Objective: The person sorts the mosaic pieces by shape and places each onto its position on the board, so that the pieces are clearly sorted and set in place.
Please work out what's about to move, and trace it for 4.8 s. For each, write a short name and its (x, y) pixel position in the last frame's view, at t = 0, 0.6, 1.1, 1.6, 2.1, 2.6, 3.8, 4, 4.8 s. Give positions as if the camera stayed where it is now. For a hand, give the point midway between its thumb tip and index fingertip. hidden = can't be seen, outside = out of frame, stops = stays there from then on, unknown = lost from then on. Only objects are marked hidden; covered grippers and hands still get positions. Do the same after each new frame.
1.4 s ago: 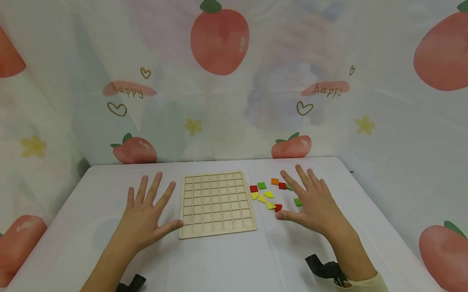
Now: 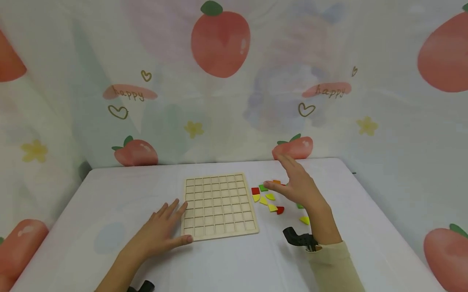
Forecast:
right hand: (277, 169) (269, 166) (268, 173) (268, 180) (269, 184) stops

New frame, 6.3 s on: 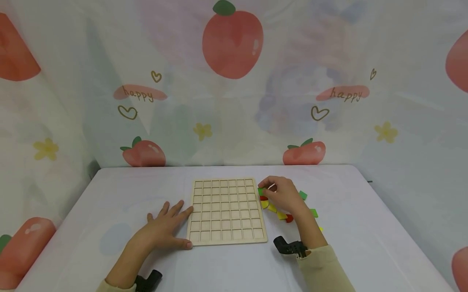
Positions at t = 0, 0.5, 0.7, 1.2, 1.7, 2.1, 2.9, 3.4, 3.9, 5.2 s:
green square mosaic tile: (261, 191) (259, 192) (256, 191) (254, 192) (249, 192) (241, 190) (225, 192) (218, 196) (212, 198) (206, 198)
right hand: (269, 189) (266, 189) (264, 189) (262, 190) (257, 189) (249, 188) (233, 189) (225, 193) (220, 194) (215, 194)

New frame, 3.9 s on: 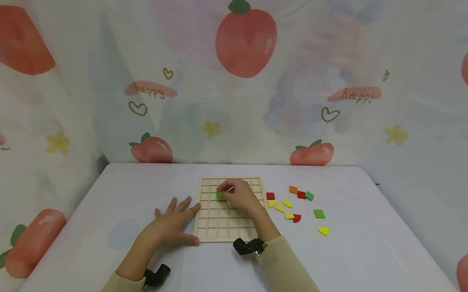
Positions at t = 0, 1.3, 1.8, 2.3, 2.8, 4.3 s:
right hand: (227, 192) (222, 192) (221, 194) (224, 191) (243, 188) (284, 177)

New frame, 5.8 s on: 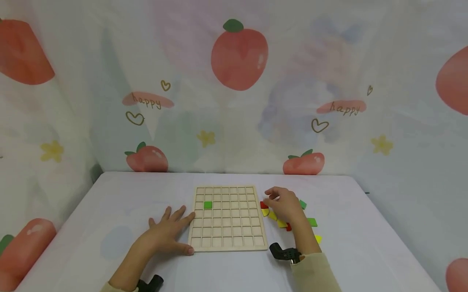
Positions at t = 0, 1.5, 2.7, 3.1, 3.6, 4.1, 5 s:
red square mosaic tile: (264, 204) (264, 203) (260, 197) (258, 197) (254, 198) (249, 199) (241, 201)
right hand: (272, 196) (269, 202) (268, 195) (266, 194) (261, 196) (256, 197) (248, 198)

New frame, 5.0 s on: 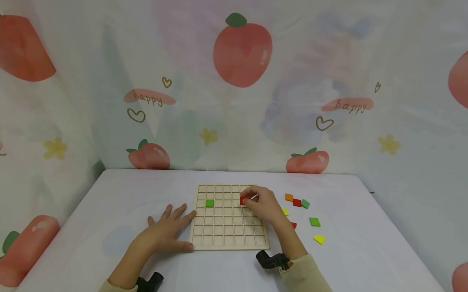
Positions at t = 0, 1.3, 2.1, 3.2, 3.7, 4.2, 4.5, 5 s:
red square mosaic tile: (243, 200) (228, 195) (223, 200) (222, 202) stops
right hand: (250, 197) (236, 193) (231, 197) (230, 200) stops

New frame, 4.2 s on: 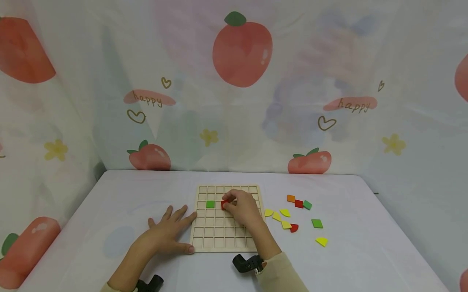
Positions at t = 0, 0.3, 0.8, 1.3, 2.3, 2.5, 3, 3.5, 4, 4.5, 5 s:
right hand: (232, 201) (231, 202) (232, 203) (230, 207) (234, 201) (241, 199) (256, 194) (269, 189) (277, 186) (283, 185) (290, 183)

